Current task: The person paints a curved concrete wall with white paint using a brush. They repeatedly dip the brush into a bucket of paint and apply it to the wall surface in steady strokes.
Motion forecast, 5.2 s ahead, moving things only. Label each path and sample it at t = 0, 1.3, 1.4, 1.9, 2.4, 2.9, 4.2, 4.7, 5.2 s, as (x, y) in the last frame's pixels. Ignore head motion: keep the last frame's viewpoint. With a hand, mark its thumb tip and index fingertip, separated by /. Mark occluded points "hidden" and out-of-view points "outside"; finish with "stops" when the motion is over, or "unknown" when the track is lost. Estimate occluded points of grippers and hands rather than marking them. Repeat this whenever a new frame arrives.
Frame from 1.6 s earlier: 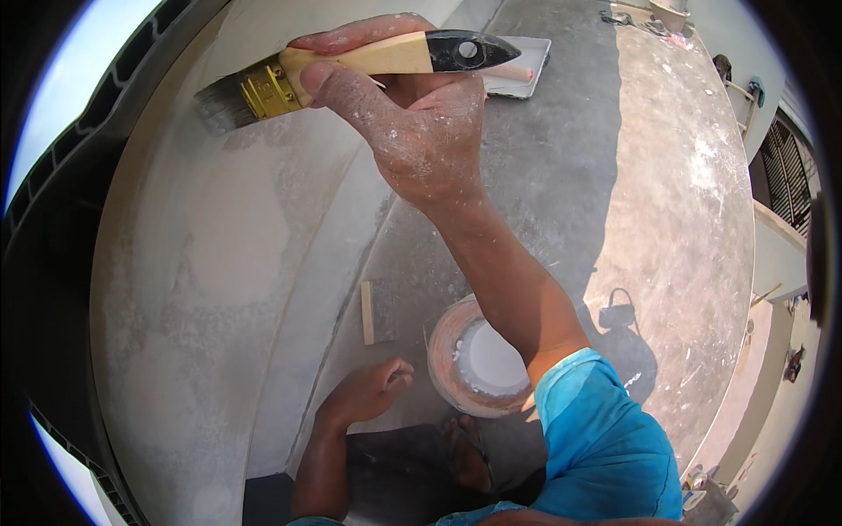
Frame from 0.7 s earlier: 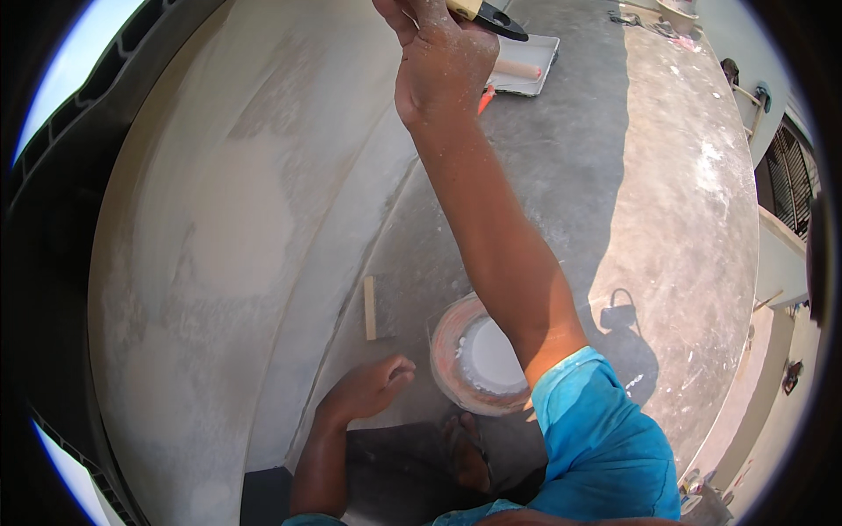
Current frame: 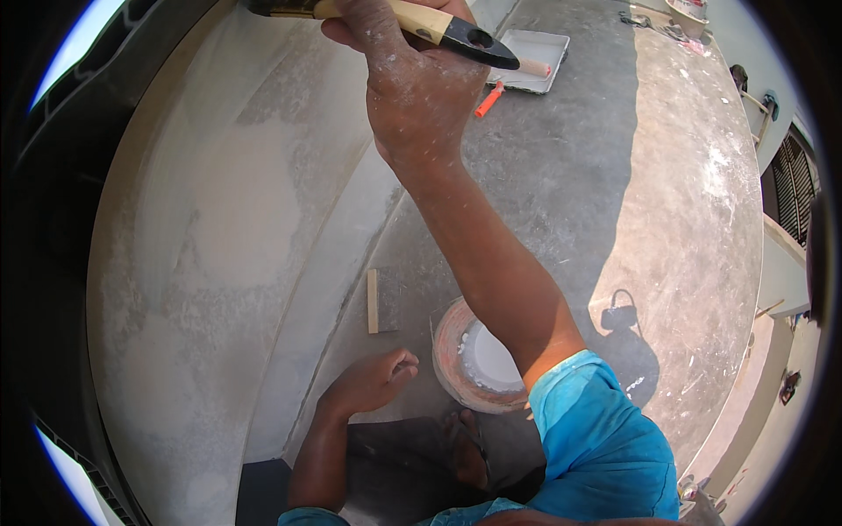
wooden-handled paintbrush: (388, 16) (343, 44) (345, 45) (316, 62) (293, 83) (262, 126) (346, 8) (322, 40) (312, 18)
right hand: outside/(363, 1) (273, 30)/(310, 29) (269, 32)/(305, 28) (244, 77)/(281, 56) (209, 92)/(260, 74) (175, 132)/(220, 108) outside (306, 36)/(312, 32) outside

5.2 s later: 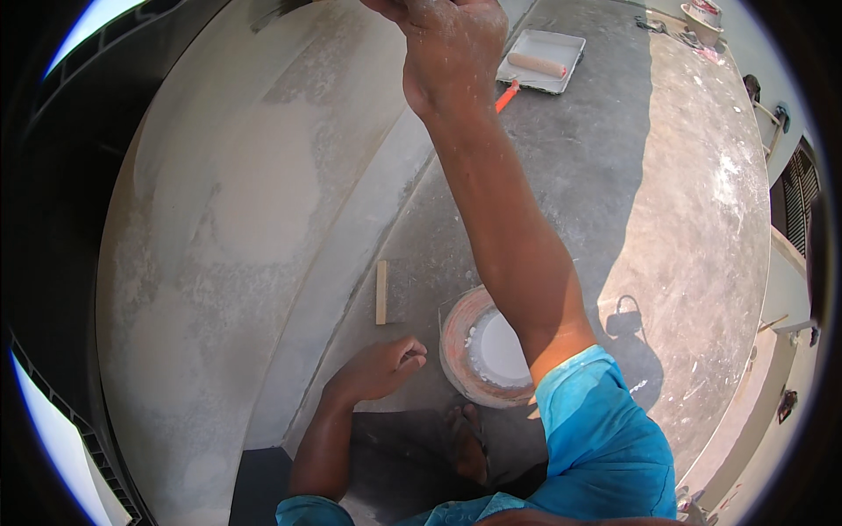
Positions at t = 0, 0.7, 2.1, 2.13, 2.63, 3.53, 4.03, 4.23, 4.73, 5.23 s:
wooden-handled paintbrush: (335, 3) hidden (512, 259) (513, 274) (504, 317) (497, 253) (415, 110) (506, 32) (491, 22) (390, 12)
left hand: (423, 360)/(419, 353) (422, 360)/(417, 352) (466, 416)/(464, 406) (470, 427)/(470, 417) (474, 451)/(471, 441) (477, 433)/(462, 430) (443, 392)/(438, 388) (432, 395)/(428, 392) (427, 390)/(424, 387) (424, 388)/(421, 385)
right hand: outside outside (493, 276)/(489, 259) (504, 288)/(499, 273) (504, 322)/(499, 316) (510, 242)/(499, 244) (371, 119)/(380, 86) (482, 21)/(489, 14) (451, 5)/outside (386, 1)/(399, 3)

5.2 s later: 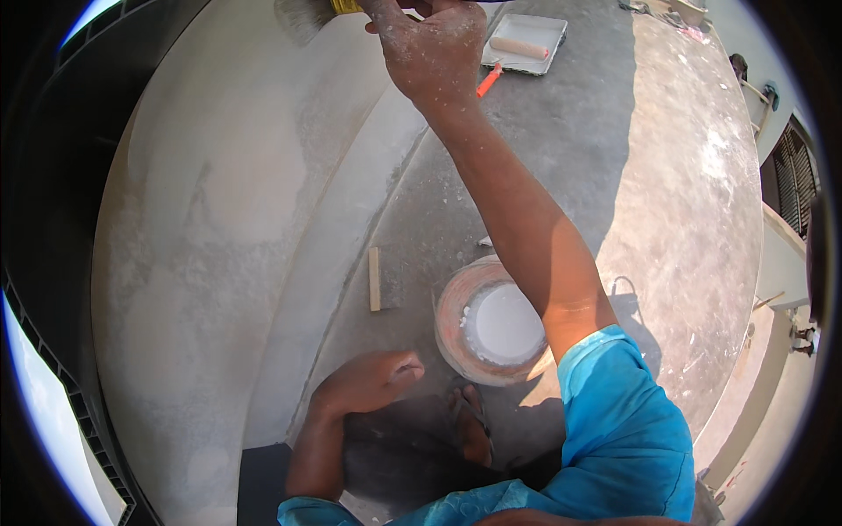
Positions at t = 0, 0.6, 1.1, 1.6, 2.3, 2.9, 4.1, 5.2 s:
wooden-handled paintbrush: (362, 4) (342, 120) (336, 239) (343, 319) (458, 128) (444, 162) (363, 264) (330, 294)
left hand: (419, 373)/(415, 370) (415, 374)/(411, 371) (418, 361)/(416, 350) (410, 349)/(407, 346) (416, 348)/(413, 349) (415, 350)/(412, 351) (414, 344)/(412, 341) (415, 346)/(412, 336)
right hand: outside outside (284, 251)/(285, 223) (298, 332)/(290, 306) (435, 119)/(443, 104) (409, 143)/(429, 132) (335, 252)/(333, 236) (290, 270)/(287, 248)

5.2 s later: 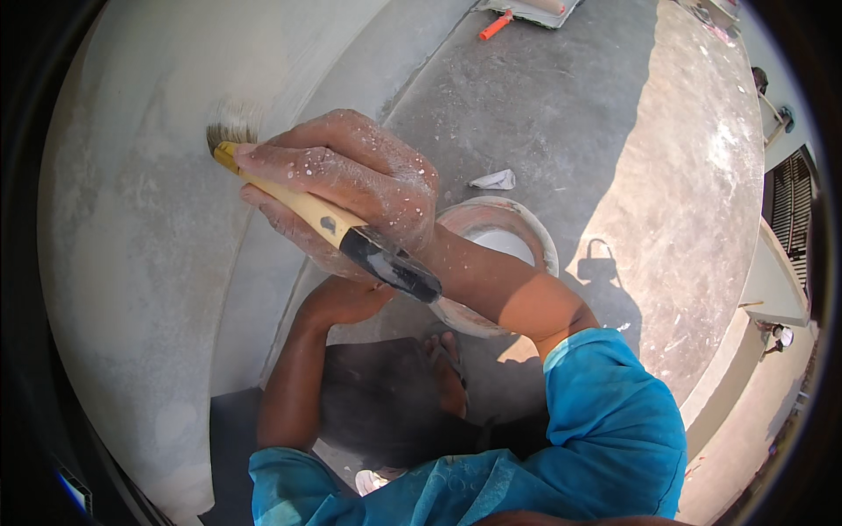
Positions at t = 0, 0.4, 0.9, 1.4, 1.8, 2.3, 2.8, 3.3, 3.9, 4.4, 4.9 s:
wooden-handled paintbrush: (309, 208) (551, 35) (490, 236) (487, 240) (483, 264) (489, 277) (513, 242) (509, 249) (504, 258) (499, 264) (433, 257)
bucket of white paint: (495, 256) (495, 256) (495, 256) (495, 256) (495, 256) (495, 256) (489, 261) (474, 301) stops
left hand: (398, 284)/(395, 272) (401, 287)/(398, 279) (405, 311)/(401, 308) (409, 346)/(407, 351) (406, 377)/(399, 381) (420, 336)/(418, 333) (459, 285)/(460, 261) (427, 308)/(430, 296) (333, 439)/(330, 437) (375, 470)/(367, 471) (364, 447)/(359, 448)
right hand: (262, 178)/(260, 145) (503, 12)/outside (489, 244)/(486, 233) (486, 239)/(485, 229) (485, 267)/(485, 258) (496, 243)/(501, 230) (542, 219)/(535, 222) (525, 242)/(516, 245) (510, 251)/(497, 254) (504, 253)/(493, 256) (452, 254)/(433, 238)

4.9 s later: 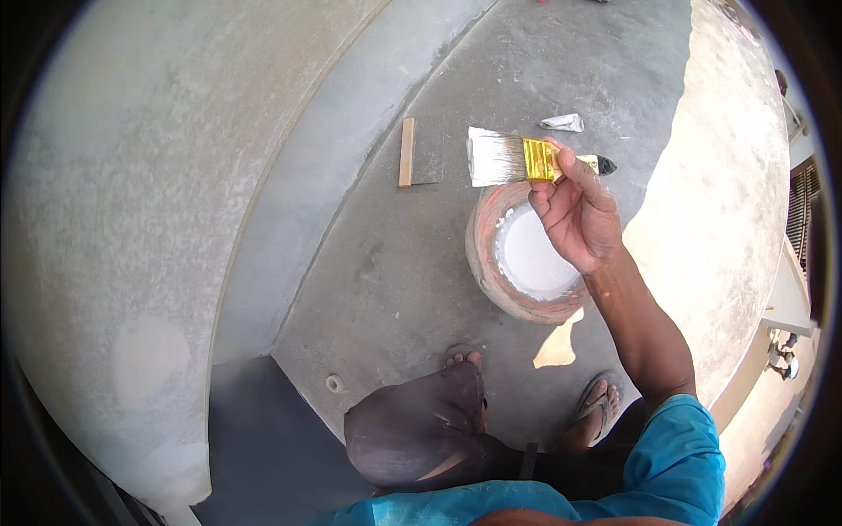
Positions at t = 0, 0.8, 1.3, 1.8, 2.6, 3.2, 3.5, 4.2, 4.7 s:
wooden-handled paintbrush: (542, 159) (533, 16) (347, 312) (544, 2) (293, 320) (260, 313) outside outside outside
left hand: (386, 423)/(380, 425) (359, 407)/(356, 409) (269, 379)/(275, 376) (363, 383)/(360, 377) (381, 357)/(375, 353) (386, 348)/(379, 343) (383, 351)/(377, 347) (384, 351)/(379, 347) (392, 350)/(384, 348)
right hand: (570, 152)/(541, 140) (512, 6)/outside (314, 288)/(308, 266) outside (248, 296)/(217, 297) (198, 247)/(167, 233) unknown

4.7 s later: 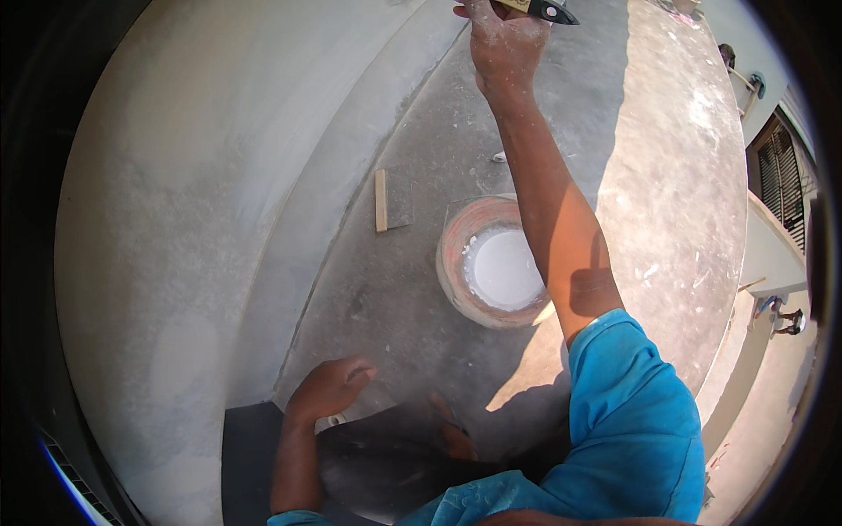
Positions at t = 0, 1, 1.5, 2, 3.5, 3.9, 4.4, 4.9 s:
wooden-handled paintbrush: (516, 4) (367, 183) (413, 174) (414, 186) (521, 1) (505, 3) (486, 6) (499, 197)
left hand: (373, 372)/(367, 374) (368, 372)/(362, 372) (370, 370)/(364, 371) (365, 376)/(361, 374) (364, 384)/(359, 381) (375, 375)/(368, 375) (375, 376)/(368, 377) (394, 411)/(391, 401)
right hand: outside (330, 178)/(338, 160) (373, 177)/(397, 149) (394, 175)/(415, 162) outside outside (475, 1)/outside (496, 206)/(494, 190)

